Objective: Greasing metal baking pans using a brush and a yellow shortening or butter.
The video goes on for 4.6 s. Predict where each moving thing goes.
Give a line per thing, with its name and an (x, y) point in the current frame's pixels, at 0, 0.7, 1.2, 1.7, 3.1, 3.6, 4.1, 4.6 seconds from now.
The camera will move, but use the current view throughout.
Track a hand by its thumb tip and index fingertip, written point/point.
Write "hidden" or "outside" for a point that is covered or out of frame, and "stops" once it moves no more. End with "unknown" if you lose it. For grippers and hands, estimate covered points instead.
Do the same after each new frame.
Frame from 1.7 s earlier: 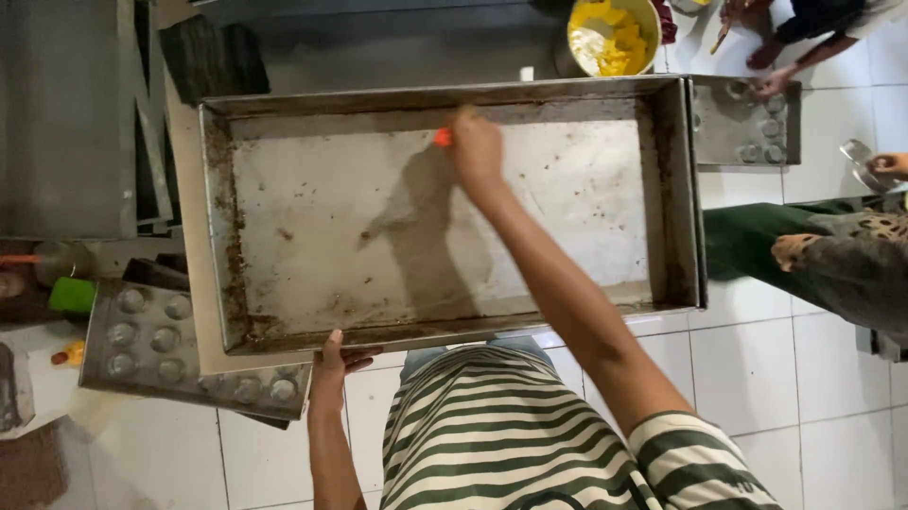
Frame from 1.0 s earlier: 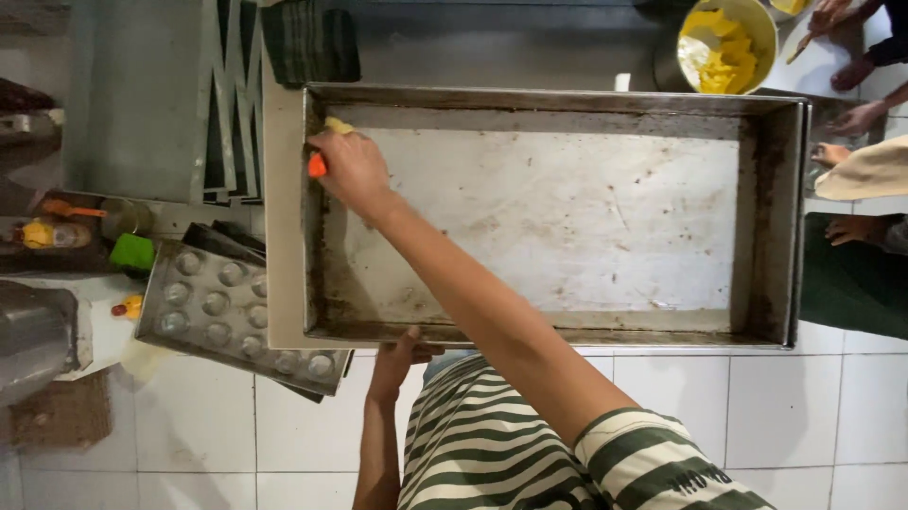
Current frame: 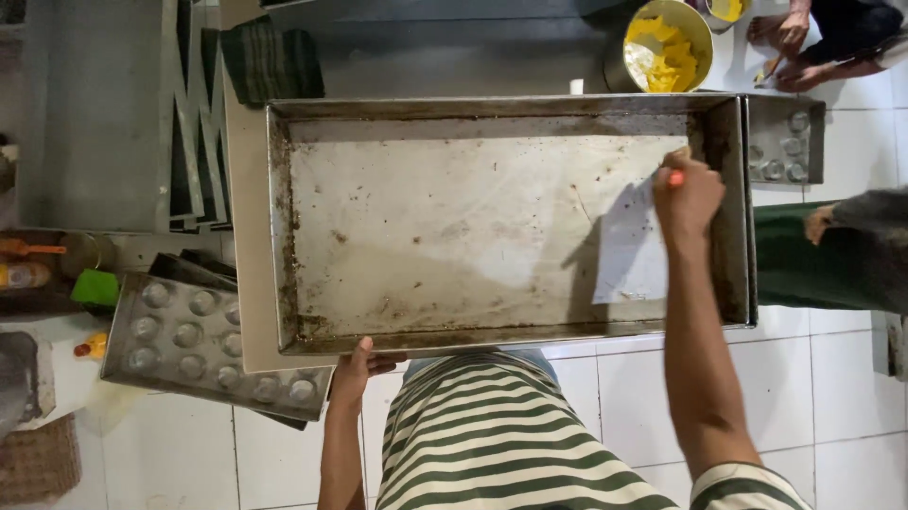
orange-handled pastry brush: (678, 166) (310, 225) (537, 192) (640, 197) (683, 224) (457, 225) (417, 250) (709, 241)
left hand: (371, 333)/(383, 342) (376, 328)/(390, 339) (375, 336)/(388, 352) (285, 247)/(264, 224) (277, 239)/(268, 219) (274, 243)/(272, 222) (276, 244)/(277, 223) (277, 245)/(280, 225)
right hand: (664, 166)/(665, 154) (305, 238)/(296, 218) (538, 195)/(532, 179) (629, 197)/(630, 187) (677, 219)/(670, 208) (448, 254)/(451, 240) (417, 262)/(404, 246) (692, 245)/(691, 237)

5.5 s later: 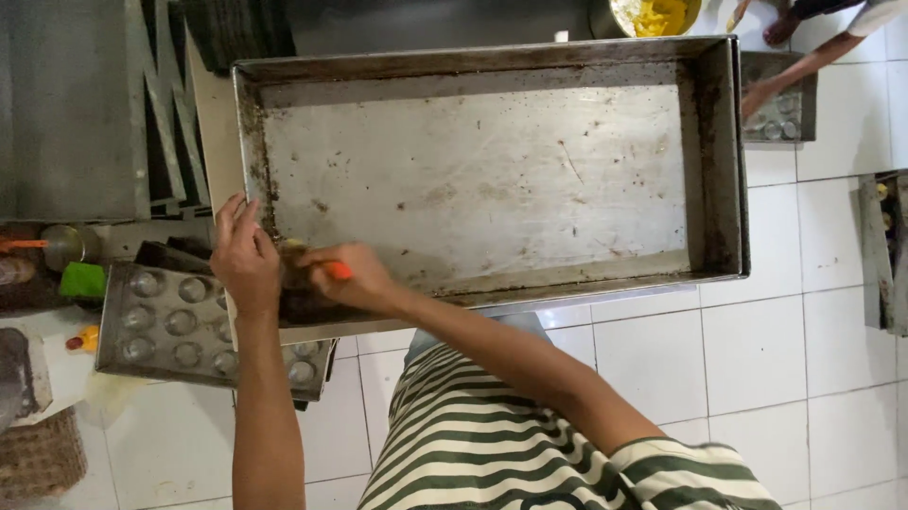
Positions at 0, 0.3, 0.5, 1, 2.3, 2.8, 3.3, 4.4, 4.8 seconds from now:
orange-handled pastry brush: (316, 262) (513, 227) (660, 222) (570, 231) (705, 226) (535, 245) (305, 291) (692, 242) (540, 255)
right hand: (320, 274)/(303, 264) (516, 232)/(501, 221) (651, 218)/(643, 212) (558, 243)/(551, 232) (694, 227)/(690, 219) (522, 258)/(522, 250) (302, 309)/(290, 297) (680, 247)/(678, 243) (522, 266)/(518, 260)

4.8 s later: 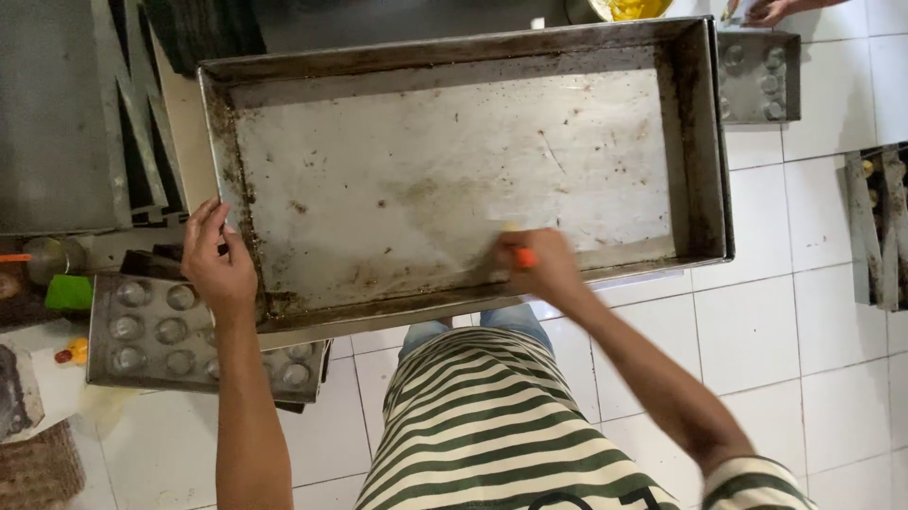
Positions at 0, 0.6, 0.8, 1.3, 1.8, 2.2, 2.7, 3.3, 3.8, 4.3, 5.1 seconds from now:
orange-handled pastry brush: (518, 245) (303, 293) (401, 282) (657, 243) (609, 201) (345, 222) (446, 192) (642, 129) (341, 158) (356, 140) (629, 91)
left hand: (224, 225)/(225, 205) (223, 226)/(222, 206) (223, 224)/(222, 203) (229, 226)/(224, 203) (254, 271)/(245, 249) (249, 279)/(242, 257) stops
right hand: (500, 257)/(497, 251) (301, 305)/(292, 299) (402, 288)/(389, 282) (653, 238)/(641, 234) (595, 200)/(599, 189) (342, 230)/(330, 217) (442, 194)/(433, 184) (634, 130)/(638, 126) (338, 161)/(349, 164) (357, 137)/(341, 129) (621, 90)/(623, 86)

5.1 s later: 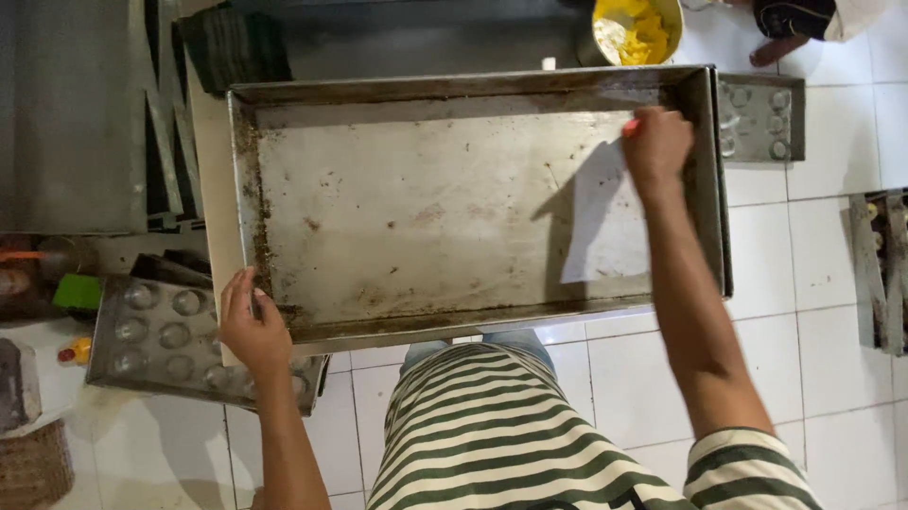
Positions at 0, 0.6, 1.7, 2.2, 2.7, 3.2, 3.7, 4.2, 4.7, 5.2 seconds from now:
orange-handled pastry brush: (640, 122) (319, 150) (669, 125) (370, 171) (366, 197) (678, 159) (345, 212) (416, 213) (666, 187) (344, 246)
right hand: (632, 120)/(634, 117) (325, 162)/(328, 163) (659, 128)/(655, 117) (369, 188)/(364, 190) (374, 210)/(356, 189) (663, 163)/(663, 151) (345, 239)/(344, 232) (423, 218)/(405, 202) (649, 195)/(652, 183) (351, 271)/(352, 266)

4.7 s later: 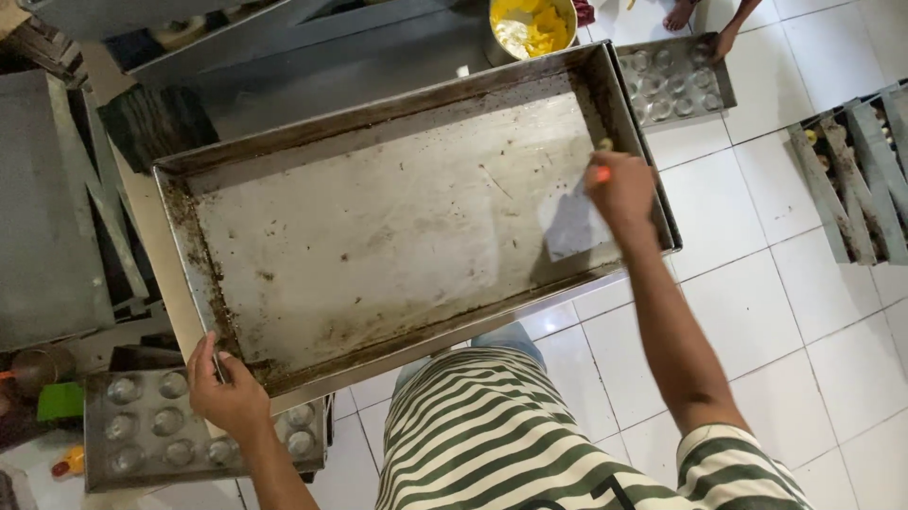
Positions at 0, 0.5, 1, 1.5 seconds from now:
orange-handled pastry brush: (603, 160) (312, 287) (424, 239) (568, 200)
right hand: (590, 172)/(589, 160) (324, 309)/(324, 303) (427, 247)/(412, 236) (559, 213)/(559, 204)

